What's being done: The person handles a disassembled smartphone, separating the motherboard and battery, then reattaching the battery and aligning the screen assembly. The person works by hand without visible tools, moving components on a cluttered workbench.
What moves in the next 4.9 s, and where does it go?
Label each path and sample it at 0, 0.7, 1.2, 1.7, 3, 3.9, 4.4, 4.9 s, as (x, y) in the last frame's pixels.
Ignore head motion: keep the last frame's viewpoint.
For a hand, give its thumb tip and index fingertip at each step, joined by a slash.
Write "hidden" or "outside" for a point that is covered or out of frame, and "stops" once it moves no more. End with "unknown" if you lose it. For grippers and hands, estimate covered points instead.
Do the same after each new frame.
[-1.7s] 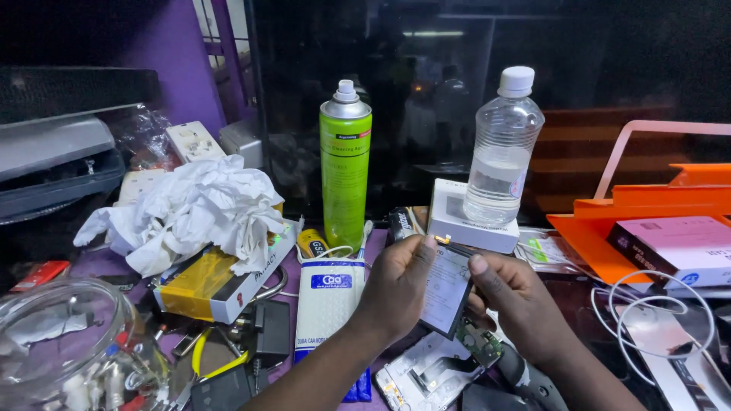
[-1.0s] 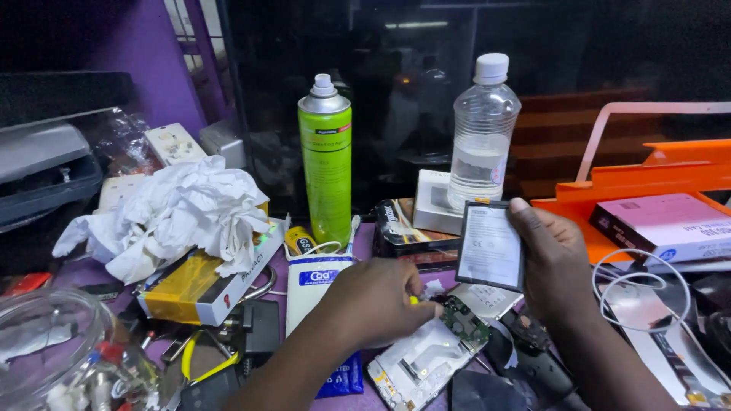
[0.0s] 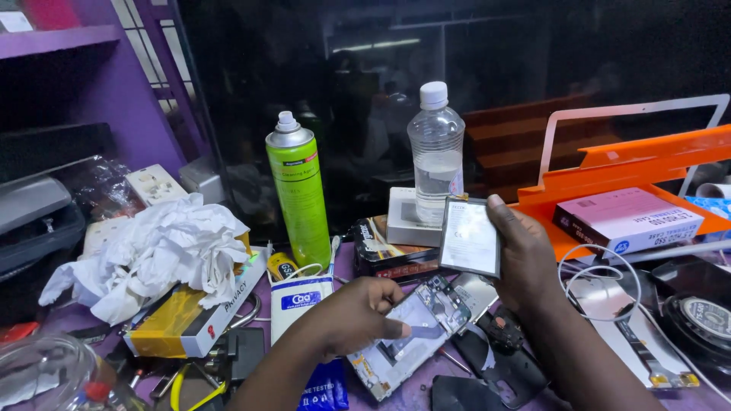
flat phone battery: (471, 237) (404, 322) hidden hidden hidden (378, 305) stops
phone chassis with green motherboard: (409, 336) (322, 242) (386, 258) (409, 267) (397, 255) (402, 233) (407, 233) (401, 239)
black phone screen panel: hidden (334, 243) (389, 259) (411, 269) (400, 257) (404, 235) (409, 234) (403, 241)
left hand: (409, 333)/(409, 320) (306, 210)/(376, 222) (380, 256)/(408, 267) (404, 255)/(420, 244) (391, 244)/(401, 239) (391, 244)/(402, 253) (398, 250)/(385, 283) (403, 251)/(382, 286)
right hand: (492, 202)/(465, 217) (403, 307)/(427, 317) (406, 241)/(390, 223) (420, 256)/(419, 258) (421, 254)/(435, 275) (427, 248)/(440, 272) (433, 244)/(427, 266) (423, 250)/(418, 275)

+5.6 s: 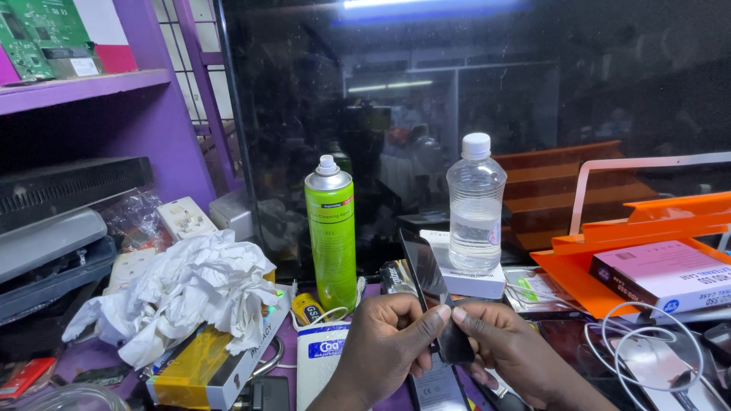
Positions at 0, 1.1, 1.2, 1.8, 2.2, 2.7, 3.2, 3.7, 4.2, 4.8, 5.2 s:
phone chassis with green motherboard: (435, 297) (424, 294) (424, 295) (417, 304) (413, 309) (412, 309) (408, 309) (401, 310) (420, 319) (435, 336) (435, 339)
black phone screen panel: (435, 297) (424, 294) (424, 295) (417, 304) (413, 309) (412, 309) (408, 309) hidden hidden hidden hidden
left hand: (446, 309)/(425, 343) (398, 268)/(388, 312) (395, 267)/(389, 310) (390, 266)/(391, 292) (385, 266)/(385, 241) (383, 265)/(385, 245) (383, 262)/(378, 243) (392, 279)/(435, 289) (401, 274)/(458, 292) (427, 293)/(470, 348) (424, 295)/(472, 348)
right hand: (452, 310)/(435, 339) (449, 313)/(449, 331) (448, 314)/(452, 333) (442, 323)/(450, 346) (442, 328)/(460, 354) (441, 335)/(449, 353) (437, 330)/(455, 350) (420, 355)/(428, 360) (457, 306)/(451, 293) (455, 313)/(456, 311) (454, 316)/(458, 314)

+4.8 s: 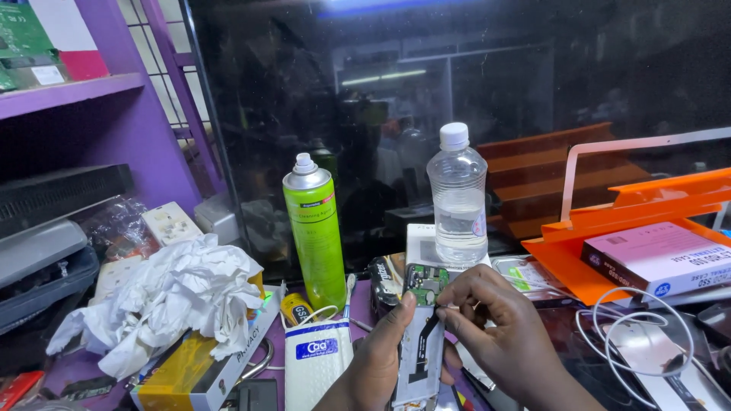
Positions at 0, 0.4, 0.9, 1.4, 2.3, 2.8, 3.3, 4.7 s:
phone chassis with green motherboard: (420, 337) (420, 340) (421, 345) (420, 343) (404, 329) (389, 320) (379, 315) (428, 311)
left hand: (410, 293)/(456, 347) (408, 295)/(458, 347) (415, 299)/(457, 345) (414, 298)/(454, 346) (385, 280)/(437, 284) (352, 268)/(427, 301) (336, 266)/(401, 260) (439, 340)/(447, 281)
right hand: (441, 312)/(441, 310) (440, 315)/(444, 312) (439, 318)/(446, 316) (440, 319)/(448, 315) (437, 321)/(443, 327) (437, 359)/(437, 343) (416, 364)/(414, 361) (453, 305)/(457, 251)

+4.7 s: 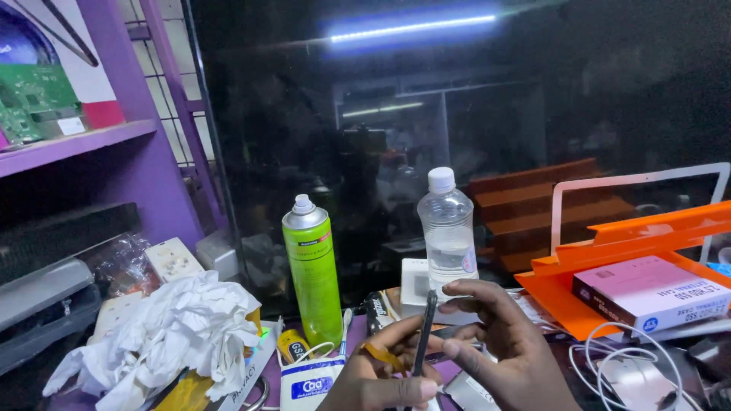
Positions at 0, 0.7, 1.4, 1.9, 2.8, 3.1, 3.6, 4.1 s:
phone chassis with green motherboard: (421, 348) (432, 353) (426, 364) (409, 373) (397, 344) (413, 351) (415, 359) (406, 348)
black phone screen panel: (424, 348) (438, 353) (434, 364) (428, 370) (441, 350) (446, 348) (445, 351) (451, 345)
left hand: (431, 379)/(440, 317) (440, 393)/(446, 330) (441, 393)/(442, 326) (432, 392)/(429, 328) (419, 352)/(419, 306) (432, 364)/(419, 297) (433, 365)/(411, 317) (418, 343)/(398, 327)
right hand: (445, 342)/(449, 287) (447, 336)/(461, 313) (446, 336)/(457, 310) (447, 334)/(454, 306) (451, 335)/(459, 277) (450, 337)/(467, 271) (451, 335)/(459, 274) (460, 326)/(468, 268)

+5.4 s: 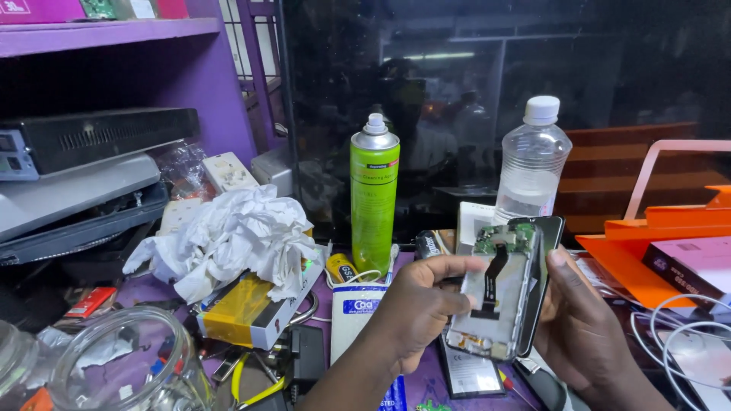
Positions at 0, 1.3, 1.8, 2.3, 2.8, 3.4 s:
phone chassis with green motherboard: (493, 290) (519, 287) (510, 288) (517, 292) (531, 287) (531, 284)
black phone screen panel: (541, 280) (551, 285) (554, 282) (557, 278) (560, 275) (564, 280)
left hand: (473, 307)/(487, 265) (508, 319)/(516, 302) (509, 324)/(511, 316) (513, 314)/(509, 319) (522, 327)/(524, 322) (513, 329)/(519, 307)
right hand: (551, 252)/(515, 237) (553, 247)/(511, 236) (543, 249)/(503, 237) (547, 251)/(513, 237) (562, 245)/(522, 233) (570, 245)/(524, 232)

